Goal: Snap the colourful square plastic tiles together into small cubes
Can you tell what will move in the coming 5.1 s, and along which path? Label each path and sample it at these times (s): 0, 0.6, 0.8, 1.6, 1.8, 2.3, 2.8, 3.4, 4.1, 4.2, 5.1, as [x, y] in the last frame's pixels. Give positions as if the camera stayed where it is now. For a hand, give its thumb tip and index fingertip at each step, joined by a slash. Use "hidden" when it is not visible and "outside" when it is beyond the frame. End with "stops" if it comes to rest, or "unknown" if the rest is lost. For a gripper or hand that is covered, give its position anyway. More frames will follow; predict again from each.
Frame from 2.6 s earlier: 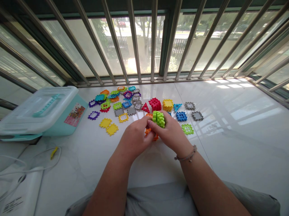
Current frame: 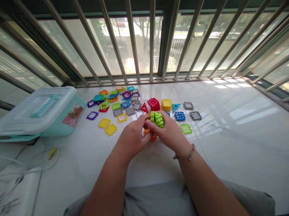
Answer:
stack of green tiles: [157, 119] [154, 125] [154, 127] [149, 127] [147, 125] [146, 124] [147, 124] [148, 125] [149, 126] stops
green square tile: [186, 129] [186, 129] [186, 129] [186, 129] [186, 129] [186, 129] [186, 129] [186, 128] [187, 127] [186, 127] [166, 123]
left hand: [150, 130]/[152, 119] [156, 132]/[156, 118] [155, 132]/[158, 119] [153, 132]/[155, 117] [155, 129]/[151, 114] [157, 130]/[150, 112] [158, 129]/[150, 113] [159, 130]/[153, 116] [159, 132]/[154, 117] [159, 132]/[154, 117] [161, 135]/[156, 119]
right hand: [145, 123]/[151, 120] [140, 132]/[144, 122] [140, 134]/[144, 127] [147, 127]/[145, 132] [150, 124]/[145, 127] [151, 124]/[148, 125] [181, 106]/[190, 107] [181, 130]/[190, 130] [184, 130]/[193, 129] [183, 130]/[193, 128] [165, 131]/[168, 128]

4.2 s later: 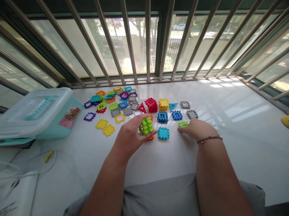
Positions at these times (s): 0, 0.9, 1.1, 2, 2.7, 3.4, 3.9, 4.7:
stack of green tiles: [147, 125] [147, 127] [148, 129] [151, 130] [149, 127] [146, 126] [147, 126] [139, 119]
green square tile: [183, 125] [163, 122] [160, 123] hidden hidden hidden hidden hidden
left hand: [156, 131]/[150, 117] [158, 134]/[153, 119] [160, 139]/[155, 118] [164, 143]/[158, 120] [160, 135]/[155, 119] [158, 137]/[151, 117] [159, 136]/[154, 118] [151, 124]/[143, 117]
right hand: [180, 128]/[189, 127] [161, 130]/[165, 127] [158, 128]/[159, 128] [154, 134]/[153, 134] [143, 138]/[141, 132] [159, 108]/[152, 120] [153, 111]/[144, 120] [148, 116]/[145, 127]

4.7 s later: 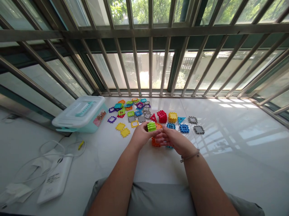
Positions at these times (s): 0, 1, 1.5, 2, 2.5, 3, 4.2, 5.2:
stack of green tiles: [152, 127] [161, 134] [160, 132] [161, 134] [187, 136] [187, 137] [192, 139] [192, 139]
pile of loose colourful tiles: [131, 109] [131, 109] [131, 109] [131, 109] [131, 109] [131, 109] [129, 108] [124, 111]
left hand: [162, 132]/[155, 126] [170, 144]/[166, 129] [170, 141]/[165, 127] [168, 142]/[166, 128] [166, 137]/[162, 125] [159, 130]/[158, 129] [145, 111]/[141, 108] [142, 113]/[140, 111]
right hand: [160, 125]/[156, 134] [158, 129]/[156, 134] [161, 130]/[156, 133] [156, 134]/[154, 133] [182, 138]/[190, 140] [183, 140]/[191, 140] [156, 131]/[161, 142] [157, 131]/[163, 143]

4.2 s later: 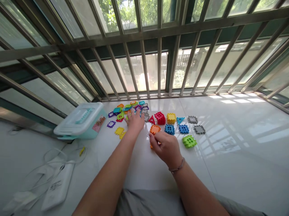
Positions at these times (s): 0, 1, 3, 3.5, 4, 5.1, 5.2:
solid yellow tile: [122, 136] [122, 136] [122, 136] [122, 136] [122, 136] [122, 149] hidden
pile of loose colourful tiles: [126, 112] [123, 115] [123, 129] [119, 132] [119, 131] [121, 130] [121, 130]
left hand: [142, 114]/[139, 111] [140, 116]/[139, 114] [131, 113]/[125, 110] [126, 111]/[123, 108] [125, 114]/[122, 112] [127, 151]/[125, 139] [131, 151]/[131, 138]

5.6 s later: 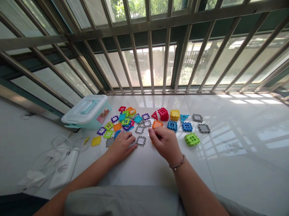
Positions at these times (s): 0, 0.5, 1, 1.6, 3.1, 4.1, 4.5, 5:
grey tile with white insert: [140, 130] hidden hidden [134, 116] [147, 126] [148, 122] [149, 120] [155, 118]
grey tile with white window: [141, 141] [143, 146] [143, 147] [138, 138] stops
left hand: [136, 145]/[137, 140] [139, 149]/[140, 148] [135, 154]/[142, 147] [137, 114]/[134, 123] [156, 124]/[155, 123] [156, 120]/[154, 124] [155, 119]/[155, 123] [157, 122]/[159, 122]
right hand: [150, 130]/[157, 142] [151, 129]/[159, 141] [153, 129]/[161, 140] [151, 131]/[158, 144] [154, 131]/[157, 129] [153, 128]/[158, 121] [155, 126]/[157, 121] [162, 123]/[164, 120]

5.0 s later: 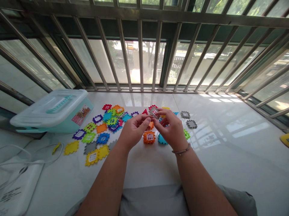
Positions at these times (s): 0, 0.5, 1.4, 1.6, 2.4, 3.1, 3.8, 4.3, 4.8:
grey tile with white insert: [154, 112] [197, 107] [185, 112] [184, 112] [184, 112] [181, 114] stops
grey tile with white window: [128, 139] [128, 139] [128, 139] [128, 139] [132, 133] [130, 127] [133, 118] [143, 124] [145, 123]
left hand: [152, 118]/[152, 120] [140, 115]/[139, 119] [134, 116]/[133, 121] [129, 117]/[128, 122] [134, 138]/[133, 133] [131, 135]/[131, 128] [139, 117]/[136, 117] [149, 120]/[144, 118] [151, 124]/[145, 114]
right hand: [156, 120]/[158, 116] [189, 111]/[192, 112] [181, 115]/[186, 115] [182, 116]/[186, 115] [183, 115]/[187, 115] [189, 109]/[190, 110] [165, 115]/[165, 118] [144, 130]/[148, 127] [147, 127]/[151, 125]

